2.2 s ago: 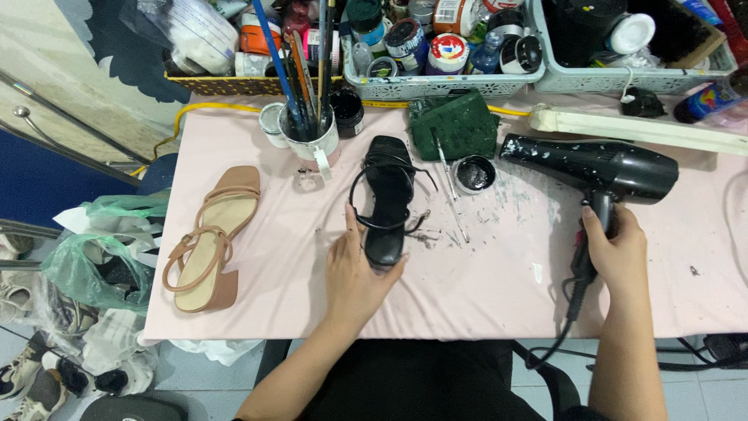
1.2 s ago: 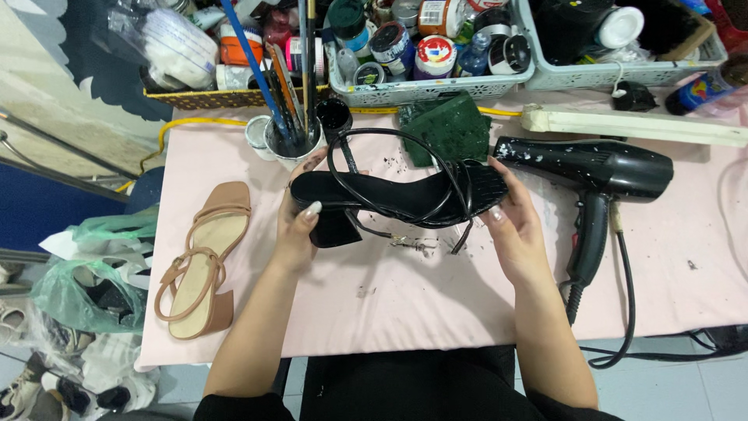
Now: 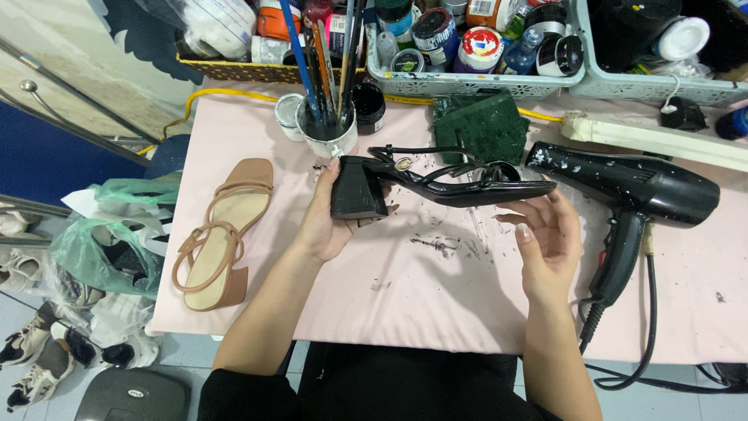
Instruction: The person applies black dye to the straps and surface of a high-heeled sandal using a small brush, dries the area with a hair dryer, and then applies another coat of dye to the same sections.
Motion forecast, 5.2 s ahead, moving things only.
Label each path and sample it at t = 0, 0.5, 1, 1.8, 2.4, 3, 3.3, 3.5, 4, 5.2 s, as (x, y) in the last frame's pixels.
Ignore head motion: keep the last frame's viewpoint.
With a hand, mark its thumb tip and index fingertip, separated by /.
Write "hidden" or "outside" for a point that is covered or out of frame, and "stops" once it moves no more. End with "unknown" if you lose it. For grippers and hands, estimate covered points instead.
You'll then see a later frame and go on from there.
black high-heeled sandal: (432, 187) (438, 187) (451, 191) (466, 184) (459, 194) (453, 193) (443, 192) (445, 188) (451, 192) (446, 174)
left hand: (330, 161)/(374, 166) (342, 164)/(383, 166) (350, 166)/(397, 172) (359, 174)/(409, 192) (356, 172)/(404, 187) (350, 168)/(396, 185) (360, 168)/(369, 139) (366, 160)/(365, 125) (366, 114)/(401, 92) (411, 130)/(474, 159)
right hand: (520, 227)/(549, 188) (530, 224)/(553, 185) (533, 238)/(571, 182) (537, 220)/(574, 187) (534, 225)/(574, 217) (576, 214)/(568, 212) (576, 205)/(542, 195) (543, 224)/(542, 200) (502, 270)/(522, 218) (466, 267)/(472, 228)

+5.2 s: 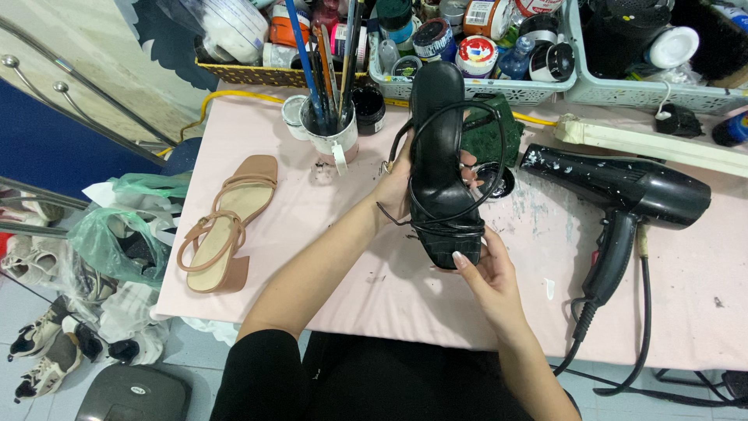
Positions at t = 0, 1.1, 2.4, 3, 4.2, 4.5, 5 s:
black high-heeled sandal: (442, 170) (420, 210) stops
left hand: (410, 127)/(470, 156) (411, 159)/(443, 181) (412, 160)/(452, 179) (398, 161)/(434, 190) (449, 169)/(456, 158) (447, 170)/(454, 155) (446, 163)/(454, 149)
right hand: (460, 259)/(466, 222) (491, 206)/(490, 186) (478, 176)/(460, 151) (470, 175)/(468, 151) (461, 214)/(458, 202) (470, 208)/(479, 202) (497, 177)/(503, 167)

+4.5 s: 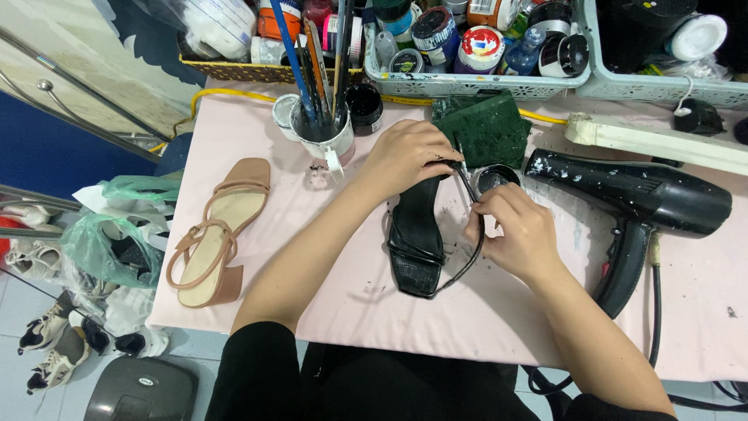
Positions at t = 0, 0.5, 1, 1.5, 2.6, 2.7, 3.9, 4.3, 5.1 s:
thin silver paintbrush: (470, 198) (470, 198) (470, 198) (468, 194) (577, 194) (568, 203) (517, 219) (523, 215) (534, 207)
left hand: (448, 175)/(455, 159) (447, 168)/(456, 152) (435, 181)/(444, 166) (397, 171)/(408, 161) (367, 176)/(386, 170) stops
right hand: (472, 216)/(482, 212) (502, 184)/(507, 175) (444, 239)/(440, 228) (467, 227)/(487, 221) (615, 190)/(595, 198) (582, 203)/(567, 207) (537, 225)/(539, 222) (538, 222)/(542, 217) (554, 210)/(560, 208)

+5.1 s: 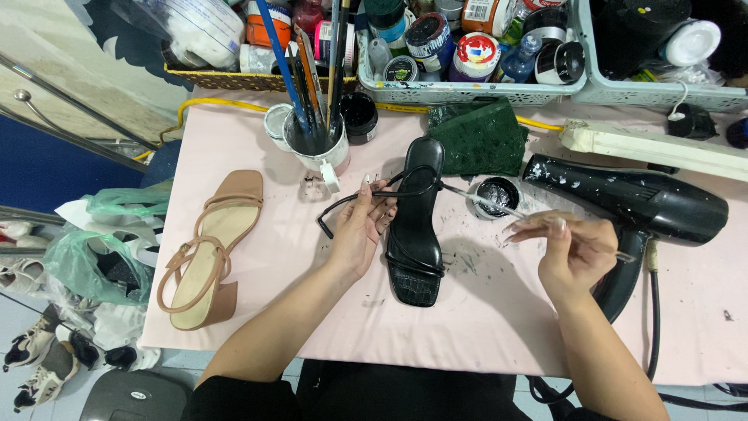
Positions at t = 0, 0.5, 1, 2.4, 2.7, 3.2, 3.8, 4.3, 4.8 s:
thin silver paintbrush: (535, 221) (514, 245) (507, 247) (510, 246) (514, 251) (506, 250) (509, 257) (560, 202) (491, 201)
left hand: (362, 187)/(383, 186) (361, 186)/(383, 185) (361, 185)/(383, 184) (363, 185)/(384, 184) (362, 186)/(383, 184) (362, 186)/(384, 184) (363, 186)/(385, 185) (410, 220)/(417, 209) (420, 227)/(423, 215)
right hand: (555, 224)/(561, 221) (526, 248)/(533, 252) (520, 252)/(526, 260) (526, 253)/(528, 260) (520, 252)/(526, 261) (518, 255)/(521, 261) (522, 259)/(531, 266) (592, 199)/(599, 204) (486, 195)/(498, 197)

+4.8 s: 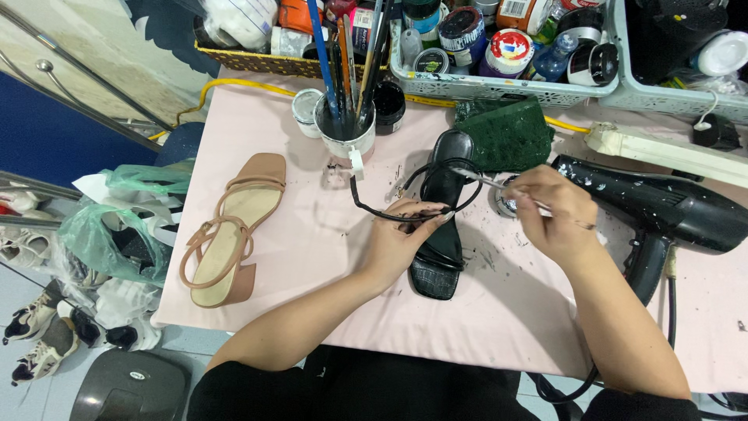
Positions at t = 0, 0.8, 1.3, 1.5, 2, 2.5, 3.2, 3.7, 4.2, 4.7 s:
thin silver paintbrush: (520, 196) (499, 221) (499, 218) (516, 218) (495, 230) (616, 220) (495, 234) (503, 221) (511, 230) (517, 221)
left hand: (443, 219)/(445, 208) (449, 229)/(447, 218) (451, 233)/(449, 223) (449, 228)/(447, 217) (448, 216)/(444, 205) (442, 186)/(437, 175) (473, 98)/(464, 88) (469, 102)/(461, 94) stops
right hand: (514, 190)/(528, 192) (491, 212)/(505, 215) (490, 212)/(506, 215) (516, 215)/(523, 226) (498, 222)/(509, 228) (648, 229)/(648, 230) (481, 219)/(495, 222) (501, 215)/(505, 230) (508, 224)/(514, 230) (520, 220)/(527, 224)

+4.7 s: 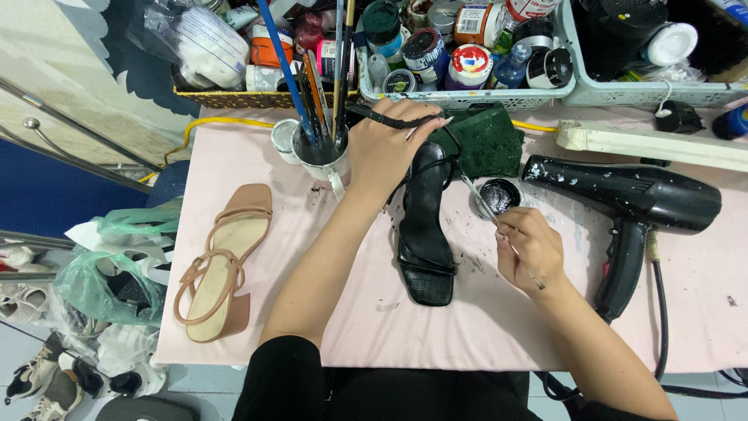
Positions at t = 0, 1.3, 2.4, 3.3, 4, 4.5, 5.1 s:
thin silver paintbrush: (500, 228) (511, 220) (480, 227) (496, 216) (477, 238) (480, 231) (474, 227)
right hand: (503, 226)/(510, 230) (532, 217)/(536, 220) (481, 223)/(486, 223) (498, 213)/(502, 214) (470, 232)/(483, 235) (477, 231)/(488, 233) (469, 236)/(481, 234)

